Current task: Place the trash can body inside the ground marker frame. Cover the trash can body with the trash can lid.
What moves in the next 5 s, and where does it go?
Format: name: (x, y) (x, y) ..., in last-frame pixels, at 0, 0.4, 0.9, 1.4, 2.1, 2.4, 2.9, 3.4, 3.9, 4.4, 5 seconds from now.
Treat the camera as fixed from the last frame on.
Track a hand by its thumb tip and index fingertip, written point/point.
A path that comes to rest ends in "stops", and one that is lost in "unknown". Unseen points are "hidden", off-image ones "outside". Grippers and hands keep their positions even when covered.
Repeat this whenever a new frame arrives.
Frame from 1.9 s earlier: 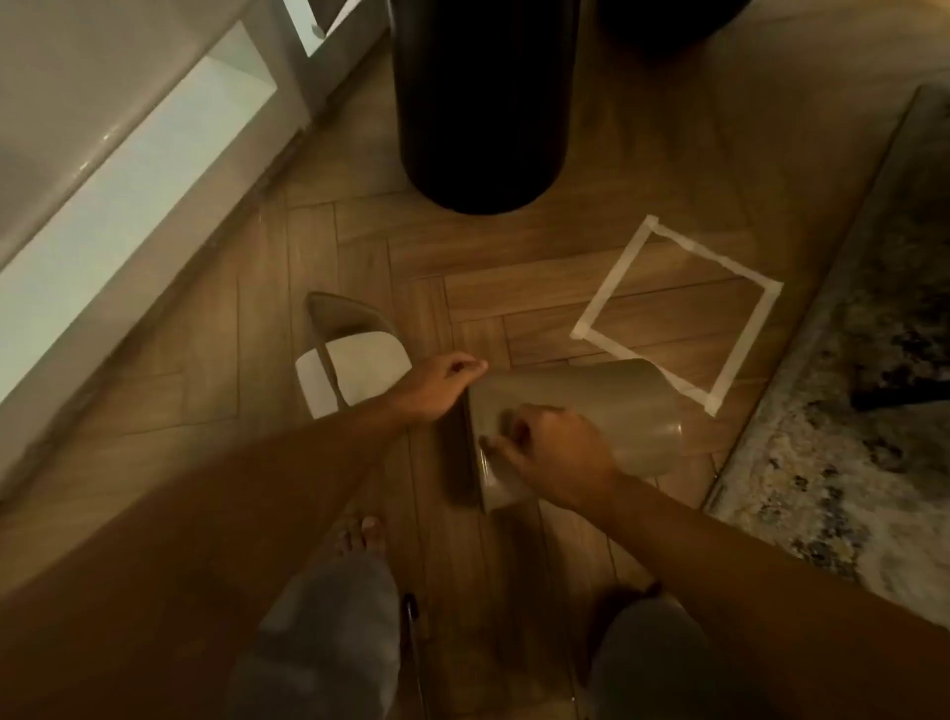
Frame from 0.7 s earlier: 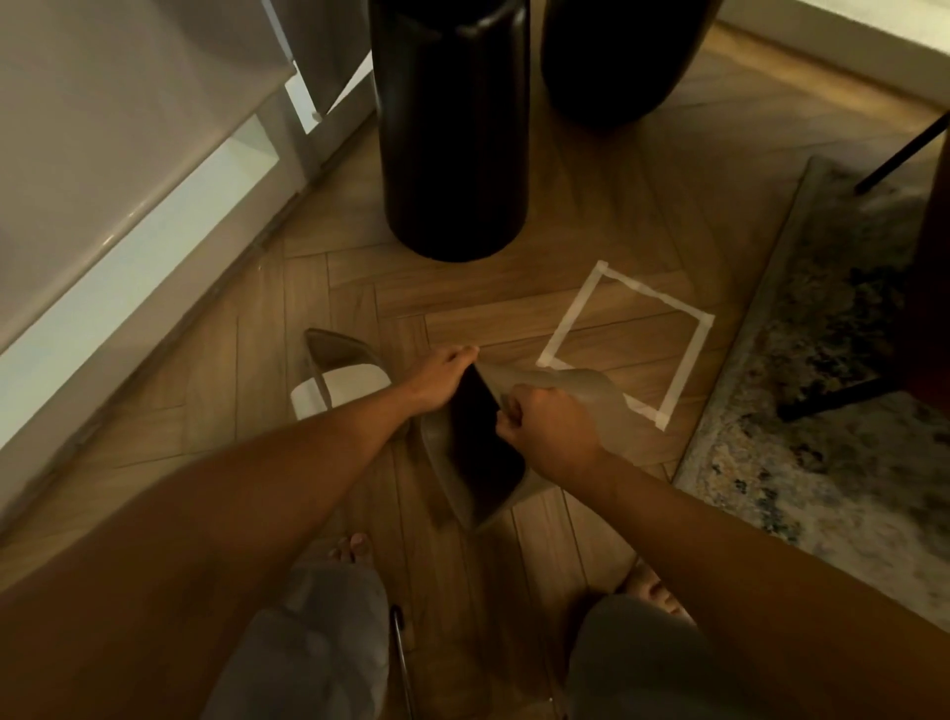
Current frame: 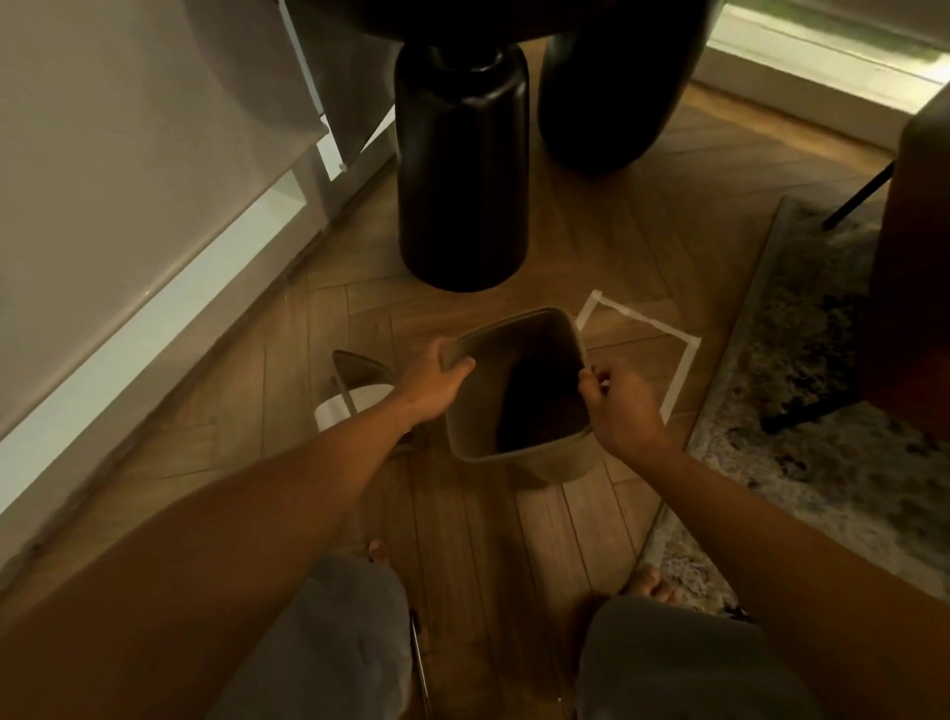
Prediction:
taupe plastic trash can body: (522, 395) (545, 394) (561, 431) (565, 445) (603, 460) (595, 452) stops
trash can lid with white swing flap: (358, 395) (358, 395) (358, 395) (358, 395) (358, 395) (358, 395) (358, 395) (358, 395) (360, 405) (351, 398) (451, 284)
left hand: (472, 356)/(450, 338) (482, 380)/(488, 344) (517, 427)/(512, 373) (514, 489)/(516, 384) (560, 478)/(559, 398) (495, 403)/(477, 366) (365, 389)/(356, 374) (334, 391)/(318, 379) (345, 383)/(335, 371) (338, 358)/(330, 342) (412, 281)/(376, 244)
right hand: (583, 368)/(583, 381) (618, 400)/(617, 395) (611, 458)/(621, 437) (587, 515)/(607, 428) (637, 502)/(671, 440) (614, 411)/(640, 360) (495, 362)/(496, 329) (402, 409)/(404, 387) (357, 441)/(363, 443) (384, 383)/(382, 383) (520, 275)/(510, 272)

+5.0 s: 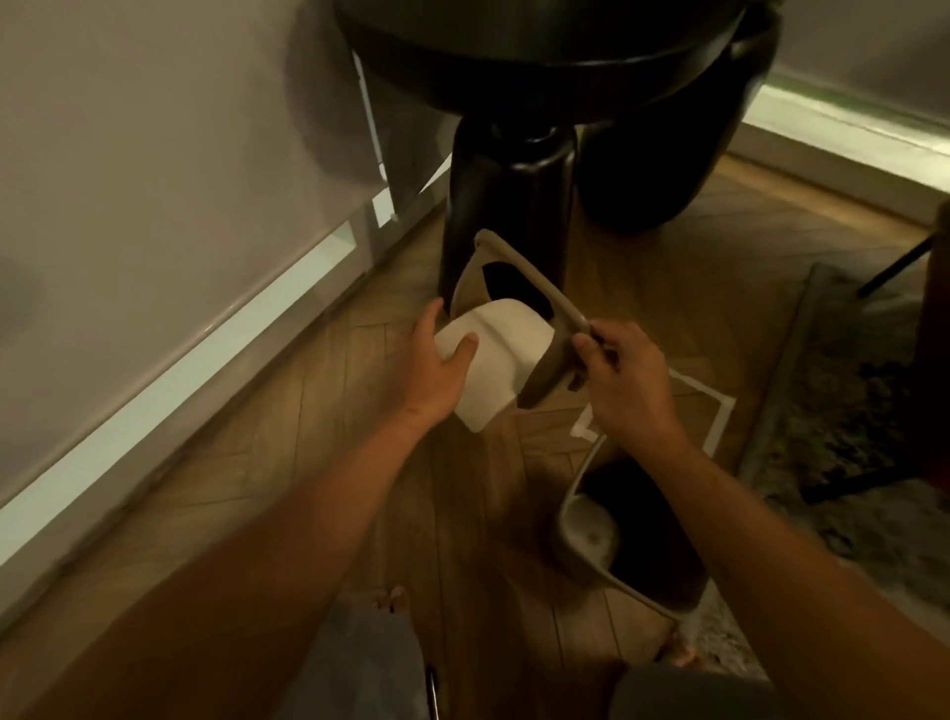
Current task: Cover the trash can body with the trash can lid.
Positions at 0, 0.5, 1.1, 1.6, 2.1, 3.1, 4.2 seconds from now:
trash can lid with white swing flap: (508, 338) (633, 328) (669, 358) (670, 406) (653, 463) (656, 444) (653, 505)
left hand: (471, 334)/(438, 296) (593, 337)/(532, 289) (668, 361)/(601, 338) (676, 405)/(615, 343) (672, 460)/(626, 394) (663, 427)/(606, 398) (650, 505)/(607, 440)
right hand: (580, 336)/(569, 332) (738, 357)/(725, 349) (752, 417)/(747, 415) (740, 434)/(757, 401) (736, 469)/(733, 441) (730, 514)/(724, 468) (680, 601)/(710, 548)

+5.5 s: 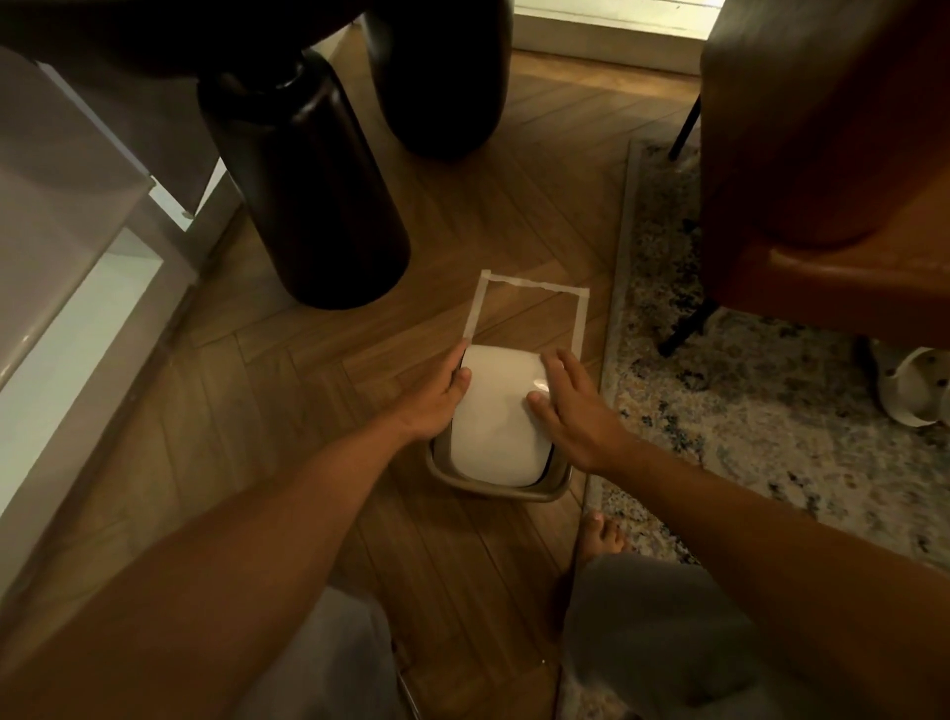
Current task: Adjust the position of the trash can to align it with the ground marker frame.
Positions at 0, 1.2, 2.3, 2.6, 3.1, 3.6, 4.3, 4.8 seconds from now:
taupe plastic trash can body: (499, 457) (504, 469) (518, 417) (523, 388) (532, 323) (537, 296) stops
trash can lid with white swing flap: (499, 417) (508, 415) (525, 369) (529, 341) (544, 269) (547, 239) stops
left hand: (471, 369)/(467, 340) (472, 384)/(460, 369) (474, 340)/(475, 334) (478, 316)/(485, 313) (501, 244)/(492, 257) (501, 220)/(498, 231) (499, 217)/(500, 232) (506, 220)/(493, 221)
right hand: (532, 393)/(545, 354) (540, 398)/(558, 374) (563, 374)/(585, 353) (569, 338)/(586, 323) (562, 283)/(589, 258) (567, 250)/(592, 226) (569, 243)/(591, 221) (562, 254)/(591, 225)

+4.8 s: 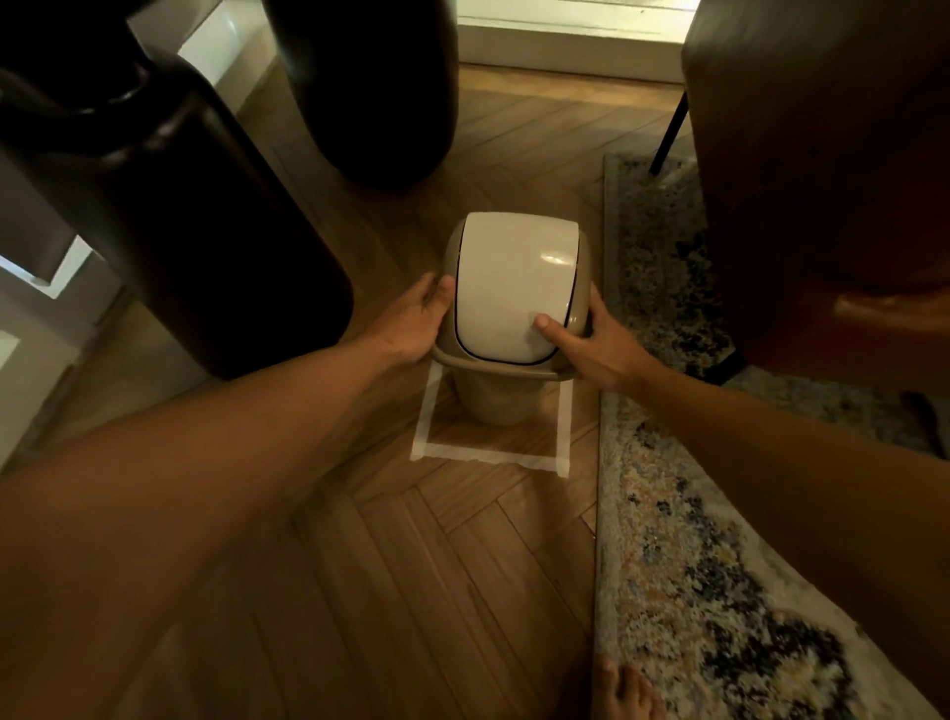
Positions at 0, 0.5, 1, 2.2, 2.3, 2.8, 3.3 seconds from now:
left hand: (453, 272)/(440, 270) (450, 369)/(439, 302) (448, 359)/(431, 300) (449, 352)/(429, 299) (449, 352)/(430, 299) (451, 354)/(432, 275) (451, 352)/(430, 273)
right hand: (536, 317)/(572, 269) (545, 384)/(572, 299) (552, 379)/(577, 298) (556, 364)/(568, 324) (556, 363)/(571, 322) (551, 369)/(584, 285) (550, 368)/(585, 285)

